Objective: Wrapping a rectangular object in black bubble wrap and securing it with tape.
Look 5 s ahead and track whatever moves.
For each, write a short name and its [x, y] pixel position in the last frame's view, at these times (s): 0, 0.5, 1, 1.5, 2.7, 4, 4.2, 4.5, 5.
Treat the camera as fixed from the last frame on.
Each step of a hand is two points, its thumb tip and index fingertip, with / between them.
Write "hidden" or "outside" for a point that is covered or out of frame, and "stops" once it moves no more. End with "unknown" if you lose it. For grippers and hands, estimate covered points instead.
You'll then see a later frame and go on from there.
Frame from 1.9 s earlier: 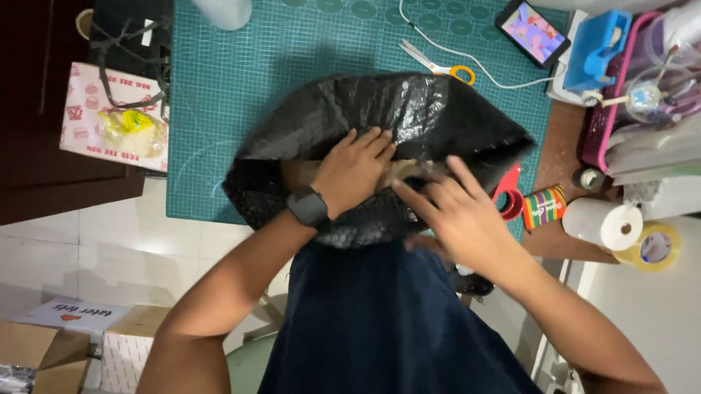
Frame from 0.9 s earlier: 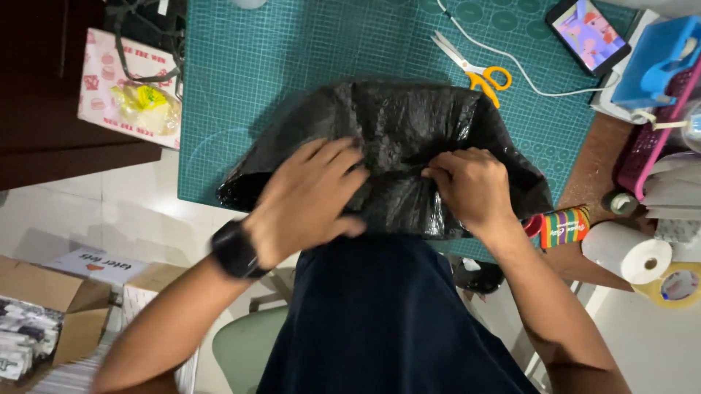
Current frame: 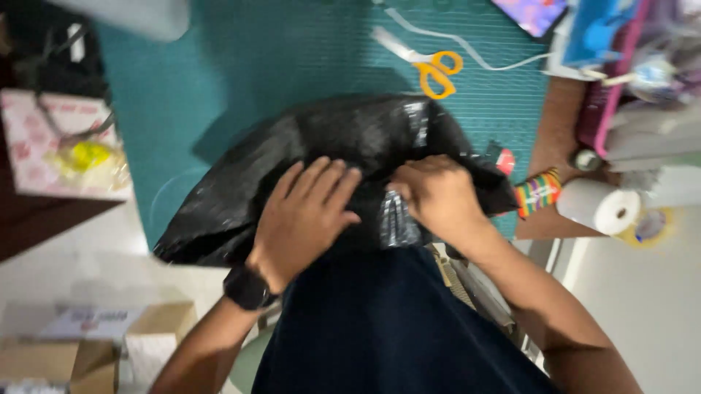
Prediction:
black bubble-wrapped package: [340, 181] [348, 183] [353, 191] [346, 188] [349, 191] [336, 190] [337, 191] [350, 185] [344, 187]
red tape dispenser: [504, 162] [504, 162] [504, 162] [504, 162] [504, 162] [391, 134] [388, 150] [389, 250] [398, 241]
left hand: [358, 215]/[351, 176] [357, 201]/[347, 181] [353, 196]/[343, 195] [387, 190]/[384, 177] [384, 180]/[376, 181] [373, 181]/[365, 182] [369, 182]/[364, 182] [374, 180]/[367, 181] [386, 173]/[387, 164]
right hand: [393, 180]/[400, 186] [394, 180]/[400, 183] [395, 180]/[397, 181] [394, 176]/[398, 178] [543, 196]/[553, 192] [370, 122]/[380, 109] [375, 159]/[392, 138] [377, 275]/[398, 237] [384, 267]/[398, 230]

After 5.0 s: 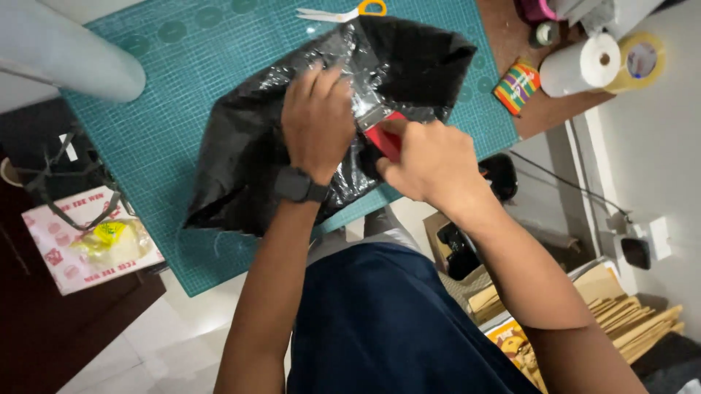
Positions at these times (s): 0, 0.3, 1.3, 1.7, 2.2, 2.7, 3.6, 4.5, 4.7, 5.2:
black bubble-wrapped package: [323, 126] [314, 132] [318, 133] [321, 129] [313, 131] [310, 133] [311, 137] [304, 141] [312, 133] [312, 133]
red tape dispenser: [386, 134] [403, 141] [478, 170] [480, 161] [487, 95] outside [346, 77] [445, 209] [458, 221] [443, 171]
left hand: [353, 94]/[350, 84] [380, 78]/[375, 39] [358, 8]/outside [377, 91]/[402, 86] [364, 138]/[366, 113] [359, 133]/[354, 120] [358, 132]/[354, 121] [433, 167]/[431, 153] [428, 180]/[421, 173] [394, 85]/[398, 88]
right hand: [385, 164]/[384, 133] [399, 177]/[394, 140] [473, 181]/[466, 165] [470, 177]/[471, 152] [467, 134]/[485, 81] outside [339, 80]/[367, 82] [442, 223]/[438, 202] [465, 259]/[462, 218] [433, 215]/[440, 171]

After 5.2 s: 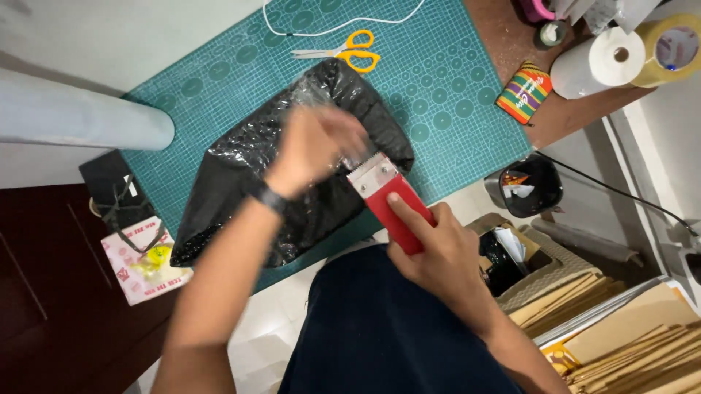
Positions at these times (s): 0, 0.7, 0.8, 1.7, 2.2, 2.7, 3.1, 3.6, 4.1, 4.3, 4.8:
black bubble-wrapped package: [294, 170] [306, 176] [303, 172] [294, 165] [292, 170] [292, 170] [311, 165] [302, 169] [297, 164] [297, 164] [303, 177]
red tape dispenser: [394, 205] [420, 197] [434, 214] [442, 208] [418, 236] [360, 205] [361, 199] [403, 252] [432, 218] [441, 153] [434, 129]
left hand: [351, 125]/[357, 126] [372, 55]/[361, 70] [369, 52]/[364, 58] [391, 207]/[417, 187] [399, 196]/[400, 178] [306, 116]/[315, 117] [298, 78]/[280, 55] [344, 87]/[332, 52] [265, 60]/[265, 65] [173, 101]/[204, 101] [246, 233]/[254, 215]
right hand: [399, 244]/[396, 203] [422, 229]/[425, 188] [436, 248]/[438, 207] [435, 217]/[440, 205] [425, 268]/[418, 233] [360, 240]/[354, 202] [355, 231]/[356, 188] [393, 279]/[397, 232] [427, 226]/[439, 222] [435, 177]/[439, 146] [392, 124]/[405, 100]

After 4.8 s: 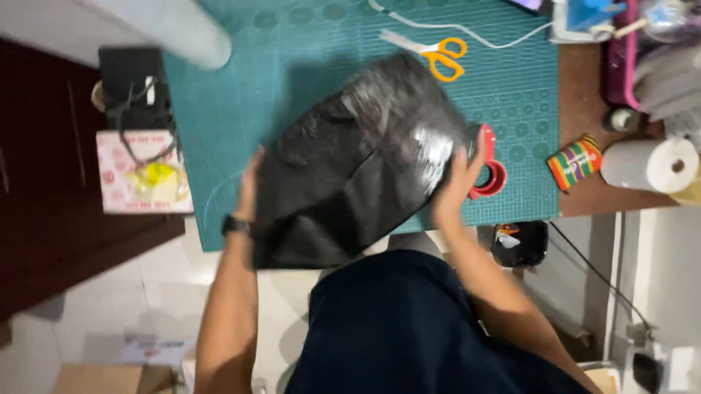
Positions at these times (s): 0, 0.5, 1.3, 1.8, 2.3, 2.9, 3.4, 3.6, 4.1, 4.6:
black bubble-wrapped package: [356, 164] [369, 173] [374, 160] [376, 146] [376, 145] [378, 148] [370, 149] [372, 147] [367, 150] [342, 165]
red tape dispenser: [489, 166] [489, 166] [489, 166] [489, 166] [489, 166] [489, 166] [489, 166] [479, 153] [523, 138] [334, 110]
left hand: [272, 195]/[283, 178] [359, 290]/[363, 240] [359, 208]/[348, 201] [358, 184]/[347, 189] [361, 176]/[348, 177] [360, 174]/[331, 144] [374, 203]/[370, 174] [375, 200]/[376, 174] [376, 206]/[373, 174] [364, 205]/[360, 175]
right hand: [464, 151]/[483, 132] [383, 278]/[370, 213] [391, 218]/[393, 213] [389, 191]/[397, 183] [386, 176]/[393, 170] [378, 186]/[388, 112] [376, 175]/[410, 122] [461, 170]/[482, 156] [516, 168]/[527, 147] [307, 148]/[301, 99]

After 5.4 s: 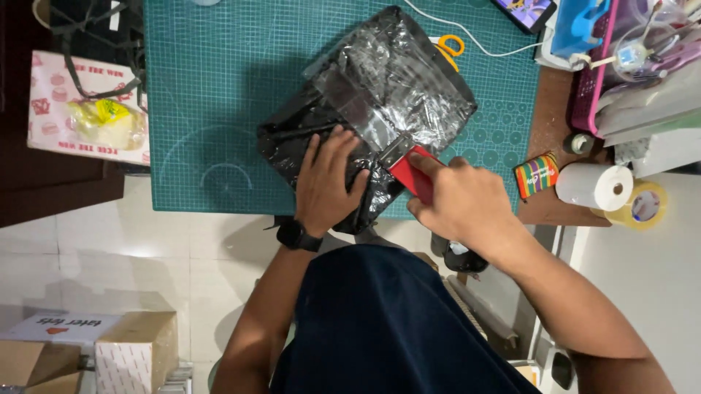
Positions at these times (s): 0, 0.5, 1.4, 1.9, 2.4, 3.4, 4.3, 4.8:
red tape dispenser: [411, 170] [445, 212] [425, 257] [349, 199] [387, 195] [384, 192] [379, 177] [379, 177]
left hand: [366, 168]/[364, 137] [367, 166]/[385, 124] [403, 219]/[402, 215] [326, 144]/[331, 149] [292, 50]/[292, 58] [277, 79]/[273, 47] [347, 182]/[332, 142] [365, 122]/[366, 85]
right hand: [417, 200]/[414, 161] [456, 245]/[453, 205] [442, 289]/[442, 254] [372, 235]/[364, 199] [395, 225]/[396, 183] [395, 220]/[398, 176] [382, 210]/[387, 169] [391, 208]/[392, 165]

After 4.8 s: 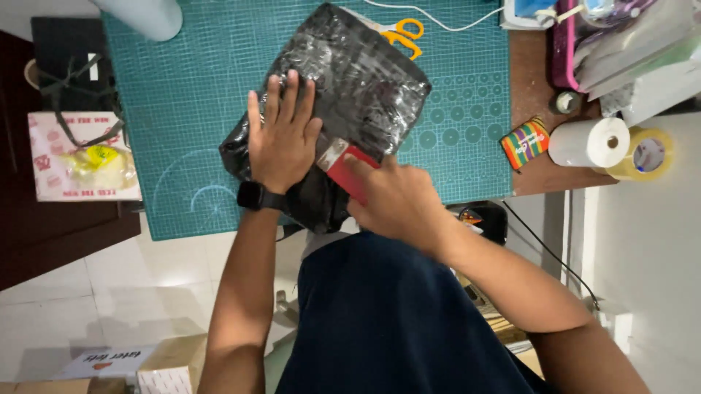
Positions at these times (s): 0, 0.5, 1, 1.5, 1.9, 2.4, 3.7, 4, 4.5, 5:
red tape dispenser: [348, 169] [408, 205] [423, 219] [355, 243] [339, 206] [329, 185] [409, 236] [389, 262] [326, 224] [302, 191]
left hand: [321, 116]/[312, 80] [328, 114]/[315, 78] [382, 211]/[391, 188] [315, 200]/[325, 203] [196, 94]/[214, 95] [255, 79]/[232, 44] [388, 207]/[378, 204] [361, 227]/[368, 222] [202, 104]/[211, 109] [249, 111]/[222, 71]
right hand: [355, 197]/[350, 154] [416, 233]/[408, 195] [429, 244]/[423, 209] [370, 276]/[360, 240] [345, 238]/[343, 189] [335, 216]/[329, 170] [403, 266]/[422, 241] [390, 292]/[393, 259] [335, 260]/[327, 221] [310, 229]/[304, 186]

